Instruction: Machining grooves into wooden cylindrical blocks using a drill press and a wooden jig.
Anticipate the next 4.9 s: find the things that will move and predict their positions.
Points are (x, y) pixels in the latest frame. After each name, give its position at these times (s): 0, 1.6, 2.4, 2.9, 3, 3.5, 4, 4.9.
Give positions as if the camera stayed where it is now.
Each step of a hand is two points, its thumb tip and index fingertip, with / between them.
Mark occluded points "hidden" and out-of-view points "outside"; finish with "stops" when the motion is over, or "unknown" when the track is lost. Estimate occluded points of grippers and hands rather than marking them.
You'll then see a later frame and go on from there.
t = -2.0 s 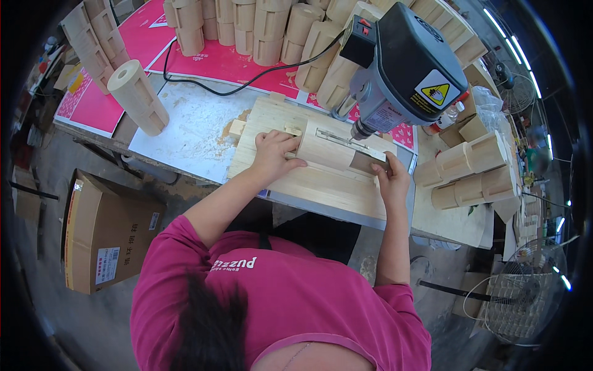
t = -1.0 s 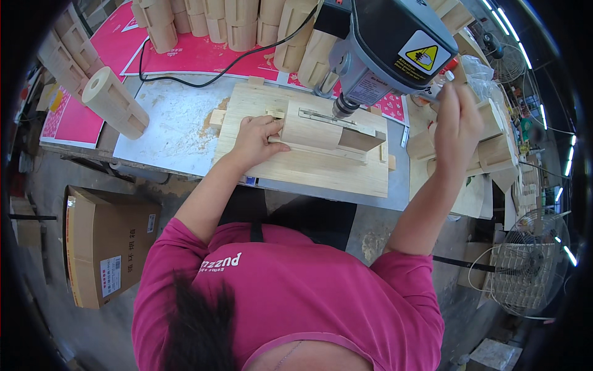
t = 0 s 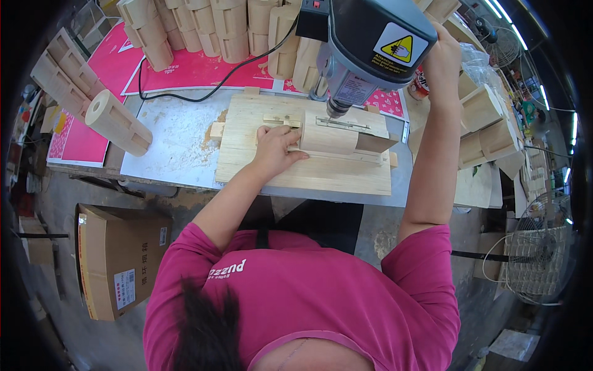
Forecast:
grooved wooden cylinder block: (329, 134) (304, 153) (250, 168) (304, 156) (310, 149) (312, 130) stops
wooden jig with metal guide: (365, 144) (349, 168) (328, 185) (342, 170) (346, 164) (347, 141) stops
drill press feed lever with red knob: (432, 42) (423, 39) hidden hidden hidden hidden (434, 46) (385, 118)
left hand: (306, 159)/(303, 137) (276, 169)/(272, 156) (229, 141)/(226, 160) (285, 145)/(280, 154) (291, 159)/(285, 150) (292, 157)/(287, 128) (284, 158)/(282, 133) (285, 156)/(282, 134)
right hand: (428, 24)/(421, 30) (373, 166)/(374, 152) (370, 184)/(369, 171) (363, 168)/(363, 156) (364, 163)/(365, 151) (359, 138)/(364, 125) (423, 68)/(433, 51) (379, 133)/(377, 126)

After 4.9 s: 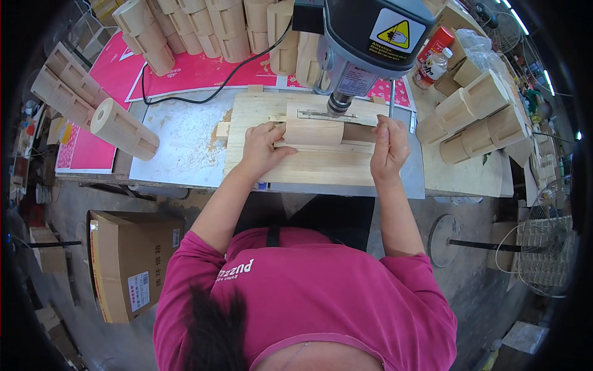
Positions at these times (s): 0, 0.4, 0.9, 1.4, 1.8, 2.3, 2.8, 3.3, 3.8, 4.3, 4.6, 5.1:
grooved wooden cylinder block: (314, 125) (335, 127) (335, 129) (333, 128) (334, 127) (263, 158) (253, 177) (292, 178) (331, 136) (314, 125) stops
wooden jig with metal guide: (351, 134) (371, 136) (371, 137) (369, 135) (370, 136) (353, 191) (333, 189) (343, 187) (367, 149) (352, 135) stops
drill press feed lever with red knob: (391, 109) (427, 18) (408, 106) (413, 98) (426, 28) (428, 28) (430, 28) (432, 28) (432, 28) (432, 28) (434, 22) (402, 110)
left hand: (292, 152)/(288, 131) (308, 153)/(306, 131) (311, 153)/(309, 133) (309, 154)/(306, 131) (313, 154)/(307, 132) (242, 163)/(239, 158) (227, 155)/(230, 172) (271, 151)/(270, 172) (307, 170)/(302, 132) (294, 153)/(288, 125) stops
right hand: (386, 125)/(383, 118) (422, 6)/(419, 12) (409, 117)/(404, 114) (416, 98)/(414, 95) (416, 42)/(411, 37) (383, 175)/(383, 169) (369, 186)/(371, 172) (370, 188)/(372, 174) (376, 150)/(379, 138) (375, 122)/(378, 105) (439, 18)/(434, 15) (399, 126)/(394, 120)

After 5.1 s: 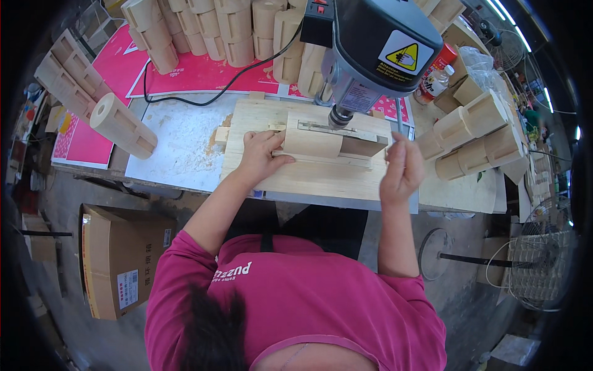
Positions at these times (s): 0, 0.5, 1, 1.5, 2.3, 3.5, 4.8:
grooved wooden cylinder block: (312, 136) (311, 136) (332, 140) (333, 140) (319, 146) (89, 94) (87, 98)
wooden jig with metal guide: (349, 147) (349, 147) (367, 150) (366, 148) (358, 155) (315, 202) (312, 206)
drill press feed lever with red knob: (400, 126) (441, 58) (429, 102) (391, 128) (439, 48) stops
left hand: (291, 163)/(288, 135) (289, 163)/(287, 136) (308, 164)/(307, 141) (309, 163)/(308, 139) (302, 169)/(297, 150) (95, 75)/(77, 82) outside
right hand: (397, 142)/(392, 136) (438, 62)/(431, 69) (434, 87)/(427, 95) (386, 145)/(383, 138) (371, 157)/(376, 141) (345, 176)/(344, 171) (339, 187)/(339, 179)

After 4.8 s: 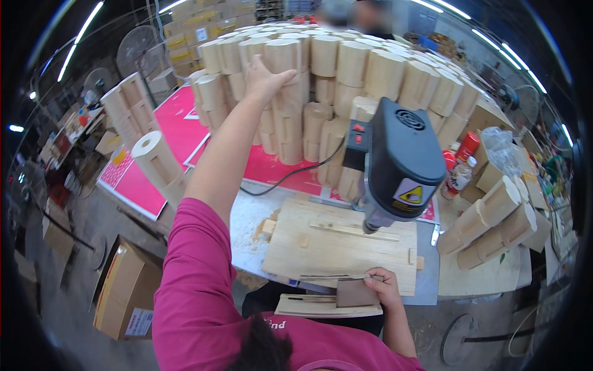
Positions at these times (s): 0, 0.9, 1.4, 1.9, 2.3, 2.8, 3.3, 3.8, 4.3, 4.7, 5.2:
grooved wooden cylinder block: (283, 59) (288, 209) (287, 254) (309, 262) (338, 265) (358, 237) (347, 238) (348, 238) (346, 239) (361, 240) (364, 241)
wooden jig with metal guide: (339, 296) (334, 305) (356, 287) (360, 273) (371, 274) (387, 248) (379, 248) (379, 248) (377, 247) (391, 250) (394, 251)
drill press feed lever with red knob: (448, 160) (448, 160) (448, 160) (448, 160) (448, 160) (448, 160) (448, 160) (447, 189) (412, 231) (456, 159) (426, 225)
left hand: (290, 74)/(257, 58) (273, 210)/(275, 177) (286, 249)/(292, 235) (313, 253)/(319, 244) (311, 263)/(310, 243) (333, 257)/(333, 234) (322, 255)/(325, 236) (323, 255)/(326, 235) (322, 255)/(324, 237) (335, 257)/(336, 238) (338, 258)/(341, 239)
right hand: (365, 281)/(366, 275) (368, 293)/(367, 285) (396, 285)/(397, 274) (389, 271)/(389, 262) (389, 272)/(399, 260) (399, 249)/(406, 243) (424, 234)/(429, 222) (451, 168)/(450, 169) (402, 244)/(401, 236) (448, 154)/(448, 156) (430, 233)/(424, 233)

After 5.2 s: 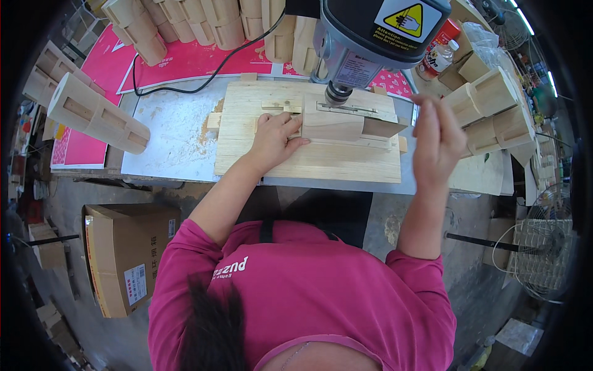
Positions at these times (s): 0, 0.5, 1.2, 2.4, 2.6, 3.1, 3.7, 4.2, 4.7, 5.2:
grooved wooden cylinder block: (333, 120) (333, 119) (324, 122) (308, 147) (328, 133) (313, 117) (312, 117) (312, 118) (310, 117) (333, 118)
wooden jig with metal guide: (372, 129) (371, 128) (364, 130) (352, 159) (368, 150) (353, 126) (353, 127) (353, 128) (351, 126) (372, 127)
drill press feed lever with red knob: (415, 93) (408, 105) (439, 14) hidden hidden hidden (452, 18) (406, 108) (422, 90) (437, 62)
left hand: (304, 143)/(304, 119) (305, 143)/(304, 120) (305, 148)/(297, 132) (290, 160)/(281, 147) (304, 161)/(299, 128) (287, 146)/(284, 118) (287, 144)/(284, 118) (286, 145)/(283, 119) (286, 144)/(282, 119) (306, 145)/(303, 118)
right hand: (424, 101)/(415, 102) (404, 111)/(402, 109) (377, 130)/(381, 111) (367, 157)/(369, 145) (378, 147)/(383, 135) (364, 124)/(368, 109) (441, 11)/(435, 7) (406, 119)/(395, 115) (436, 88)/(424, 93) (446, 41)/(442, 53)

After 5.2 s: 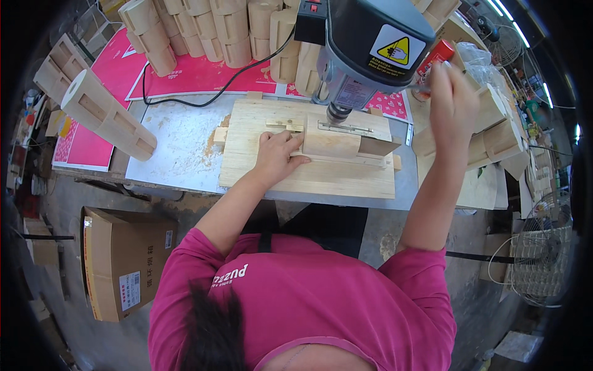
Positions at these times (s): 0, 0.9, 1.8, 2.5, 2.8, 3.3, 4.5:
grooved wooden cylinder block: (332, 137) (333, 137) (222, 165) (310, 172) (328, 154) (314, 133) (315, 135)
wooden jig with metal guide: (368, 147) (369, 148) (324, 205) (350, 187) (363, 170) (351, 144) (353, 146)
drill press feed lever with red knob: (428, 85) (436, 39) (442, 56) (442, 56) hidden hidden (401, 131)
left hand: (306, 162)/(305, 136) (308, 162)/(306, 136) (195, 149)/(201, 158) (293, 180)/(288, 171) (303, 180)/(302, 147) (290, 160)/(289, 133) (290, 161)/(290, 134)
right hand: (435, 66)/(432, 77) (431, 29)/(426, 31) (360, 198)/(360, 188) (359, 187)/(360, 173) (371, 166)/(376, 152) (367, 138)/(372, 120) (397, 136)/(388, 135)

